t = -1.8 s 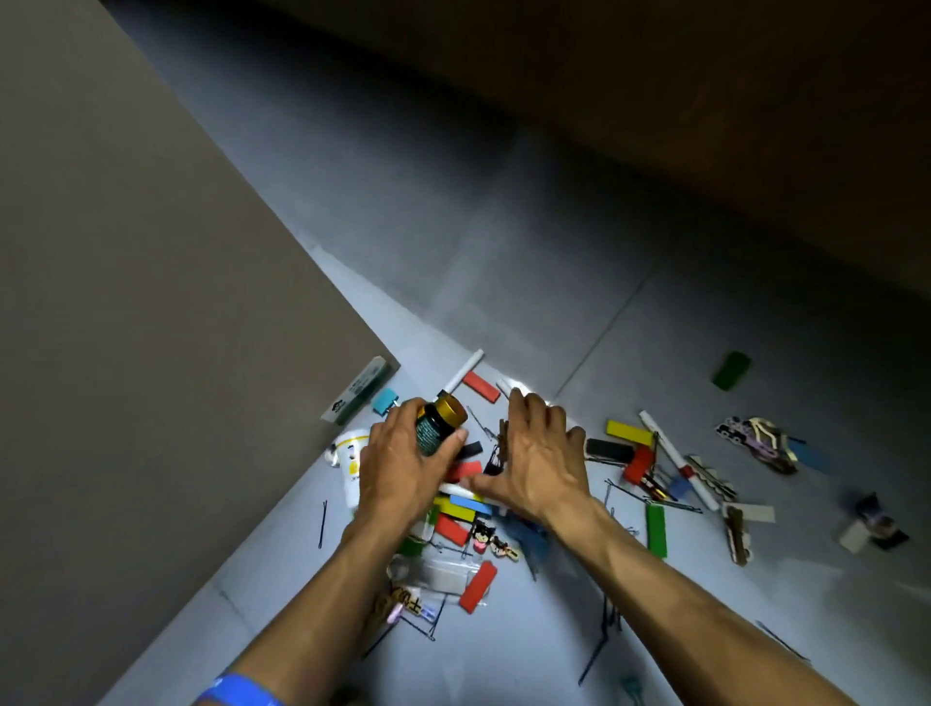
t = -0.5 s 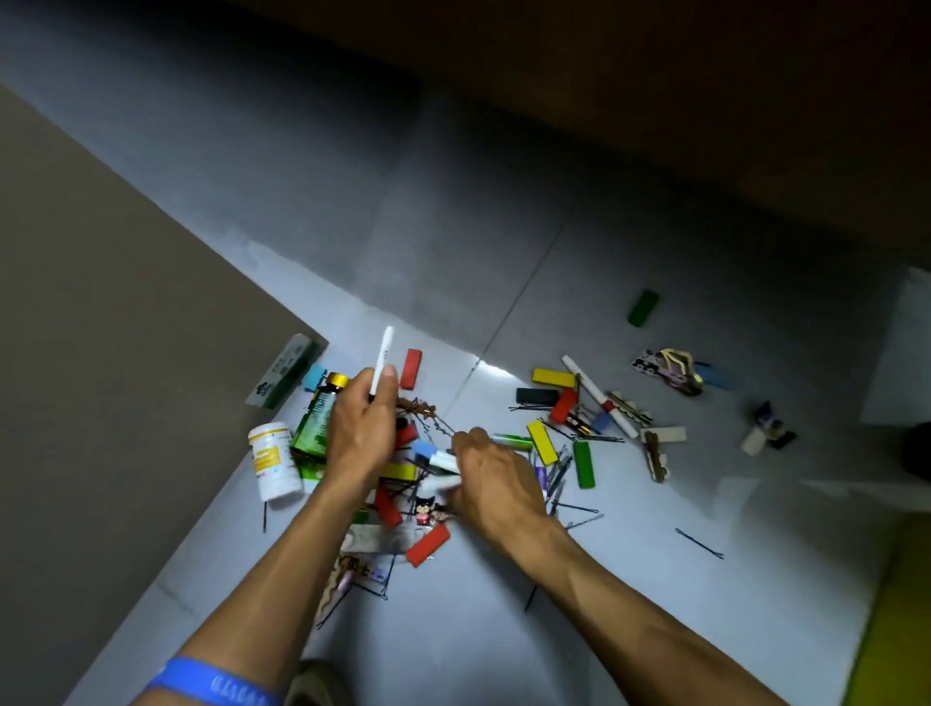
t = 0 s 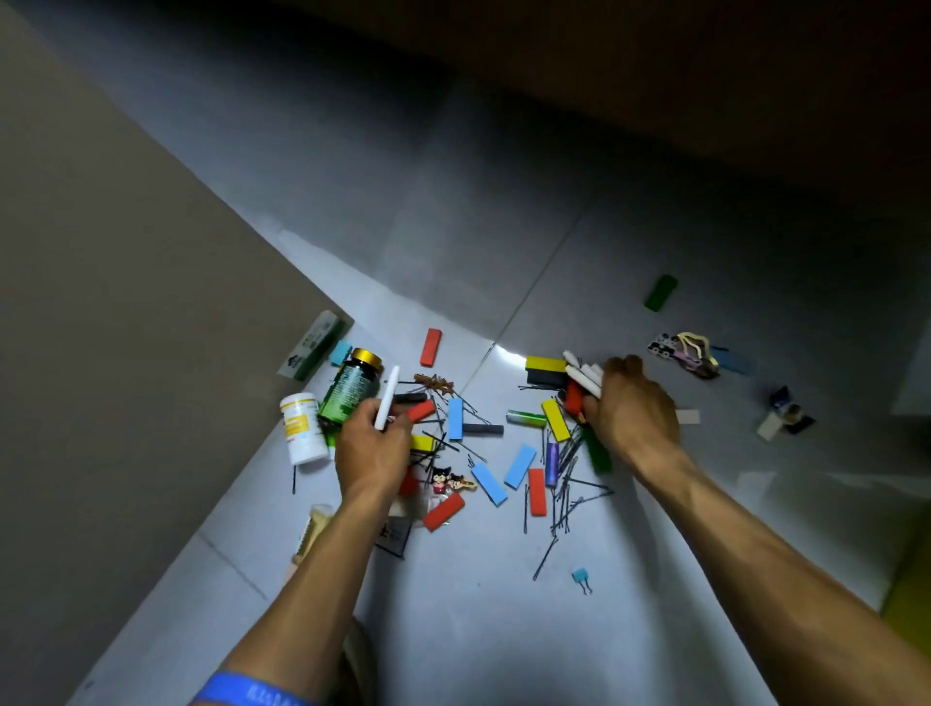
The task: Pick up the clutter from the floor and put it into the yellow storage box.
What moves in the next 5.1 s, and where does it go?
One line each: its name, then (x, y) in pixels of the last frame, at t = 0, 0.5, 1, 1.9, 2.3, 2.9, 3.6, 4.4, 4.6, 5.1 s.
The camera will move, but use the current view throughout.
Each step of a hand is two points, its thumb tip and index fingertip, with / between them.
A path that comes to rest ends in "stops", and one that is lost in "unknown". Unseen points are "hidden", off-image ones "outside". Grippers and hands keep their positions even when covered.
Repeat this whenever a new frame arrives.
bunch of white markers: (583, 376) (523, 477) (667, 410) (597, 435) (641, 465) (598, 369) (537, 434) (584, 520) (573, 504) (525, 463)
white marker: (387, 397) (505, 440) hidden hidden hidden hidden hidden hidden hidden hidden
handful of colored blocks: hidden hidden hidden (528, 401) (551, 439) (510, 436) (477, 488) (507, 474) (515, 479) (513, 485)
green block: (596, 451) (596, 451) (596, 451) (611, 452) (618, 453) (588, 421) (576, 473) (563, 533) (540, 525) (533, 534)
left hand: (402, 414)/(402, 418) (505, 466)/(523, 446) (552, 420)/(566, 355) (528, 415)/(541, 402) (573, 444)/(545, 442) (507, 441)/(522, 431) (498, 476)/(471, 494) (532, 471)/(497, 466) (534, 483)/(501, 455) (524, 488)/(503, 459)
right hand: (578, 392)/(604, 386) (501, 444)/(500, 447) (669, 421)/(667, 405) (592, 447)/(610, 432) (615, 434)/(606, 431) (573, 396)/(570, 371) (521, 458)/(525, 437) (550, 485)/(555, 487) (526, 488)/(543, 474) (521, 484)/(527, 456)

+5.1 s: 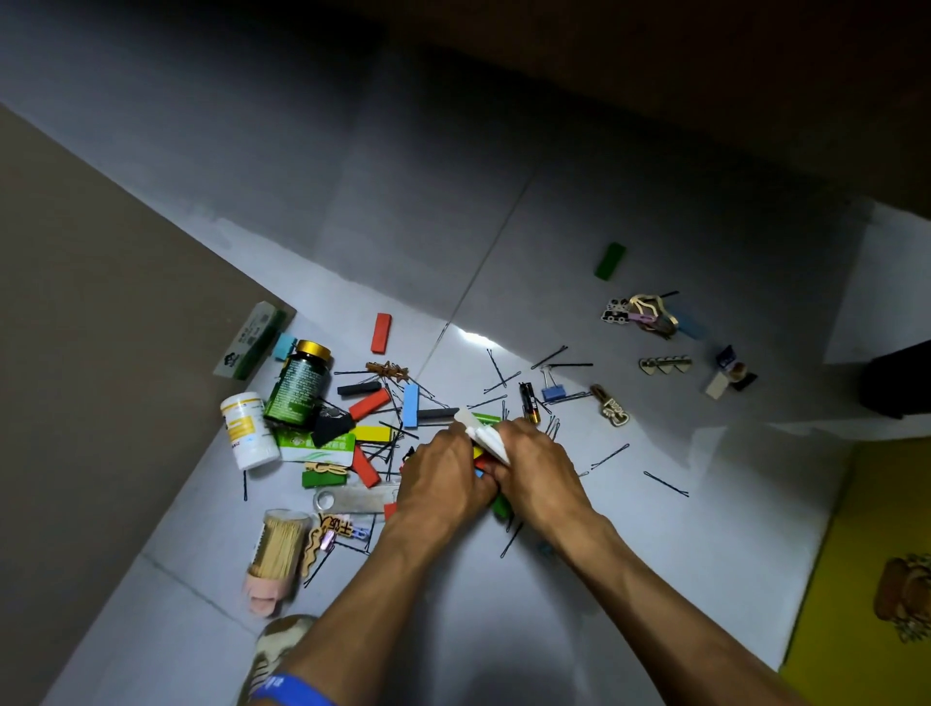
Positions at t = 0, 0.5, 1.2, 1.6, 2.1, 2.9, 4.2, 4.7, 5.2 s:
green bottle with gold cap: (298, 384) (298, 384) (298, 384) (298, 384) (298, 384) (298, 384) (296, 397) outside hidden
white bottle with yellow label: (249, 429) (249, 429) (249, 429) (249, 429) (249, 429) (249, 429) hidden (571, 650) outside
toothpick jar with pink lid: (276, 560) (276, 560) (276, 560) (276, 560) (276, 560) (316, 514) hidden outside outside
bunch of white markers: (489, 438) (554, 477) outside outside outside stops
handful of colored blocks: (479, 461) (488, 468) (895, 584) outside outside outside outside outside hidden
green block: (500, 508) (527, 512) outside hidden hidden hidden hidden hidden hidden
red block: (405, 506) (405, 506) (405, 506) (405, 506) (405, 506) (405, 506) (411, 531) (734, 555) outside
left hand: (489, 464)/(466, 437) (510, 496)/(475, 483) outside outside (782, 645)/(790, 623) (349, 523)/(326, 509) (332, 397)/(300, 405) (659, 560)/(618, 549) outside
right hand: (486, 460)/(490, 432) (503, 475)/(517, 468) outside outside outside (417, 552)/(425, 527) (411, 530)/(405, 517) (740, 558)/(759, 548) outside

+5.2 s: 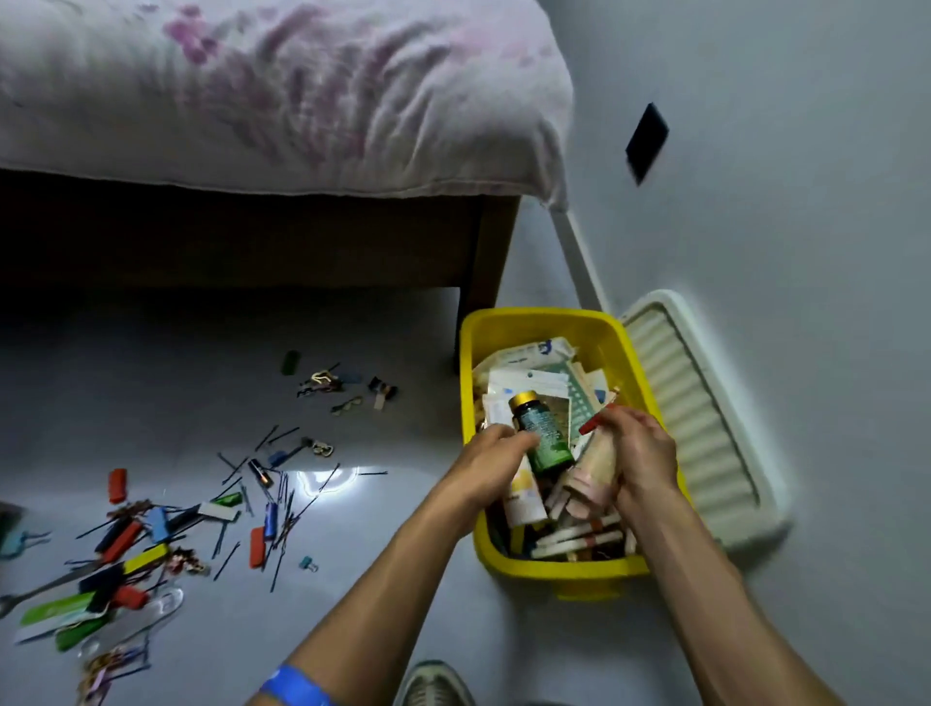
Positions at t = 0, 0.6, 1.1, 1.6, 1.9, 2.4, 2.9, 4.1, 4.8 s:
green bottle with gold cap: (540, 431) (606, 460) (606, 460) hidden hidden hidden hidden hidden hidden
toothpick jar with pink lid: (594, 473) (622, 495) (647, 514) hidden hidden hidden hidden hidden hidden
red block: (591, 424) (605, 443) hidden hidden hidden hidden hidden hidden hidden
red block: (256, 547) (256, 547) (256, 547) (256, 547) (256, 547) (256, 547) (256, 547) (256, 547) (273, 560)
yellow block: (144, 558) (144, 558) (144, 558) (144, 558) (144, 558) (144, 558) (144, 558) (174, 543) (206, 521)
green and white packet: (55, 616) (55, 616) (55, 616) (55, 616) (55, 616) (139, 566) (151, 580) (182, 560) (191, 566)
clear plastic package: (131, 623) (131, 623) (131, 623) (131, 623) (131, 623) (131, 623) (131, 623) (131, 623) (205, 593)
metal spoon: (17, 598) (17, 598) (17, 598) (17, 598) (17, 598) outside (202, 476) stops
left hand: (532, 439)/(523, 432) (531, 489)/(518, 475) (463, 468)/(459, 429) (114, 631)/(95, 604) (34, 630)/outside (71, 530)/(17, 527) (85, 551)/(29, 561) (154, 487)/(111, 487) (147, 578)/(113, 582)
right hand: (597, 415)/(605, 409) (555, 480)/(555, 437) (490, 461)/(486, 423) (245, 609)/(242, 575) (178, 583)/(173, 562) (193, 536)/(184, 528) (222, 487)/(214, 468) (261, 425)/(267, 393) (241, 515)/(274, 464)

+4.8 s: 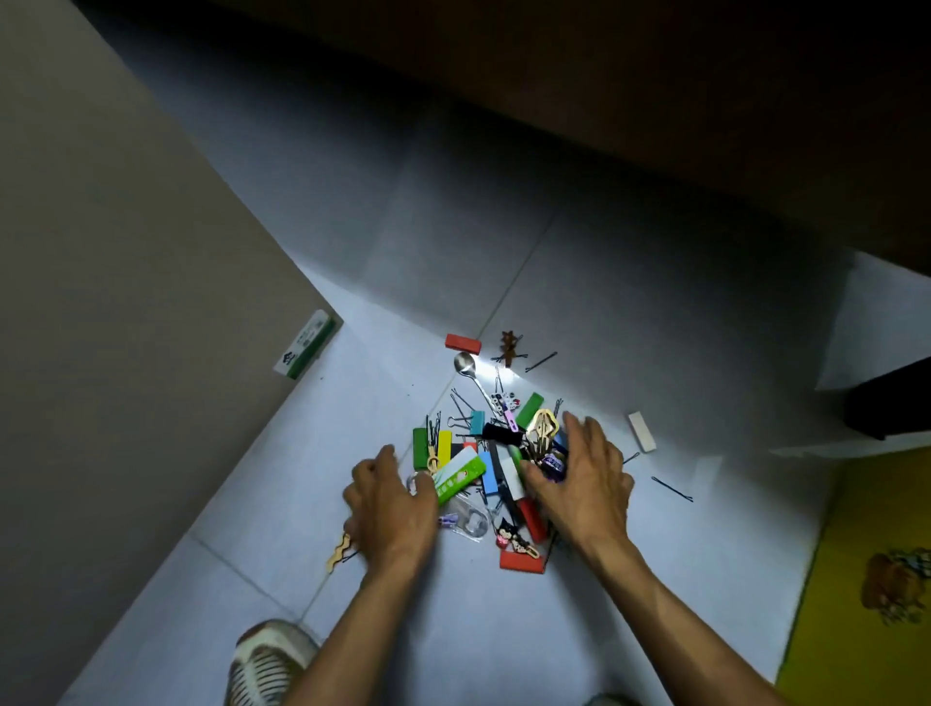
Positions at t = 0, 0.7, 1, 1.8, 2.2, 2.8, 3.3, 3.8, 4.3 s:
dark green block: (529, 409) (529, 409) (529, 409) (529, 409) (529, 409) (529, 409) (514, 438) (499, 464) (499, 474)
red block: (531, 520) hidden hidden (531, 581) stops
yellow block: (444, 447) (444, 447) (444, 447) (444, 447) (444, 447) (444, 447) (444, 447) (444, 447) (476, 509)
green and white packet: (457, 475) (475, 436) (498, 419) outside outside stops
large teal binder clip: (476, 422) (476, 422) (476, 422) (476, 422) (476, 422) (487, 409) (497, 397) (471, 478) (471, 478)
wavy beige hair clip: (340, 549) (340, 549) (340, 549) (340, 549) (340, 549) (340, 549) (383, 535) (422, 522) (464, 508)
bunch of black bobby pins: (565, 504) (565, 504) (565, 504) (565, 504) (565, 504) (565, 504) (565, 504) (565, 504) (500, 516)
left hand: (422, 467)/(392, 446) (480, 428)/(473, 417) (515, 415)/(509, 408) outside outside (522, 407)/(508, 370) (482, 395)/(488, 364) (366, 526)/(348, 498) (470, 522)/(458, 492)
right hand: (524, 458)/(569, 414) (499, 445)/(487, 436) (537, 436)/(521, 428) outside outside (578, 452)/(566, 423) (513, 384)/(507, 340) (489, 485)/(490, 444) (526, 518)/(538, 489)

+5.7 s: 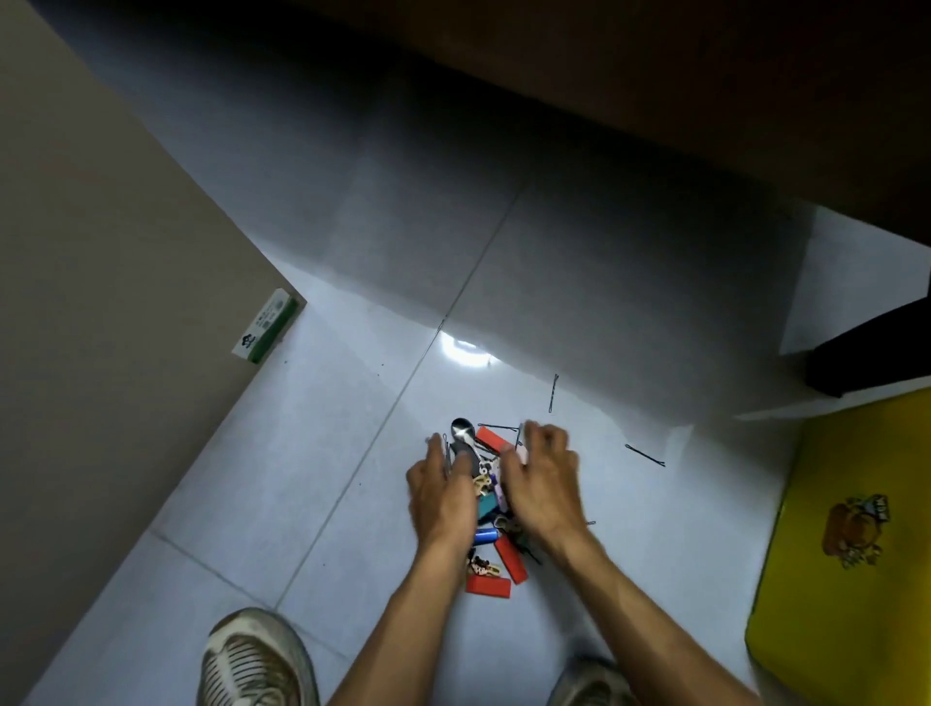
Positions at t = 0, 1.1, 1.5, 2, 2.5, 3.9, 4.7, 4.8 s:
red block: (493, 440) (568, 383) (568, 383) (568, 383) (568, 383) (493, 448) outside outside
metal spoon: (465, 432) outside outside hidden hidden hidden hidden hidden
large teal binder clip: (487, 505) outside hidden hidden hidden hidden hidden hidden
left hand: (462, 452)/(446, 434) outside outside outside (563, 538)/(516, 459) (483, 448)/(496, 446) outside outside
right hand: (506, 445)/(517, 428) outside outside outside (640, 513)/(643, 464) (501, 456)/(485, 450) outside outside

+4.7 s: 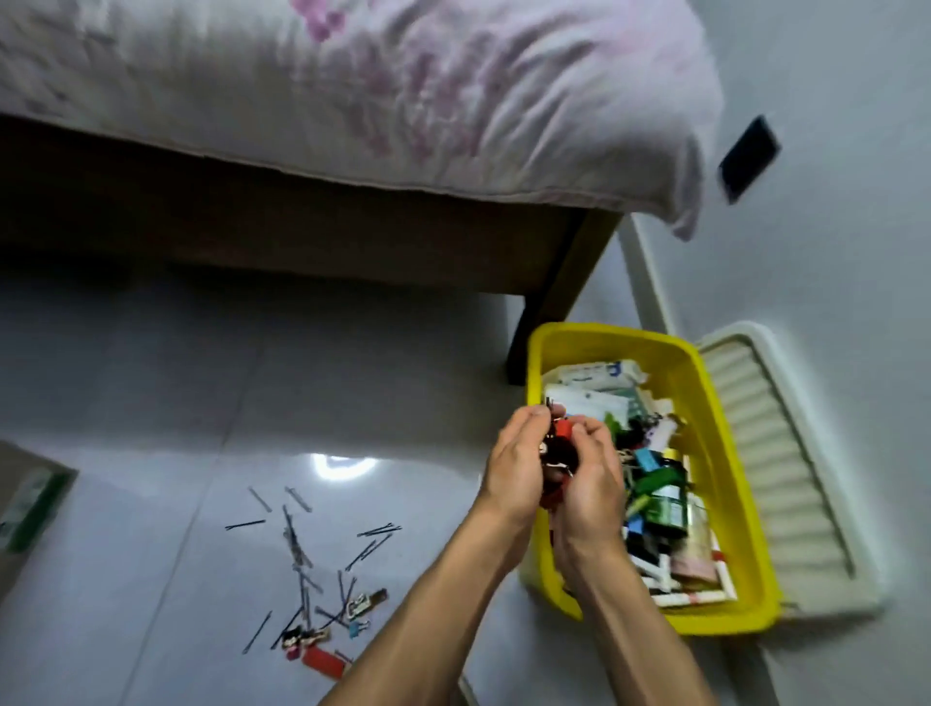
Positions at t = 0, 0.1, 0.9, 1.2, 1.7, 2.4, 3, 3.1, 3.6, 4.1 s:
red block: (563, 429) (638, 451) hidden hidden hidden hidden hidden hidden hidden hidden
red block: (324, 662) (324, 662) (324, 662) (324, 662) (324, 662) (324, 662) (303, 570) (299, 552) (627, 468) hidden
cartoon character hair clip: (301, 639) (301, 639) (301, 639) (301, 639) (250, 554) (259, 563) (273, 537) (283, 517) (656, 423) hidden
bunch of black bobby pins: (303, 568) (303, 568) (303, 568) (303, 568) (279, 535) (295, 554) (296, 558) stops
left hand: (551, 418)/(577, 419) (622, 415)/(655, 423) (359, 530)/(362, 515) (348, 661)/(304, 603) (258, 569)/(240, 549) (269, 578)/(264, 558) (281, 550)/(289, 531) (286, 532)/(294, 510) (631, 409)/(657, 401) (393, 493)/(399, 466)
right hand: (579, 430)/(565, 426) (659, 433)/(645, 422) (435, 519)/(414, 515) (378, 590)/(388, 529) (319, 518)/(319, 490) (342, 563)/(355, 535) (298, 541)/(285, 549) (311, 525)/(292, 529) (663, 429)/(645, 407) (476, 481)/(463, 464)

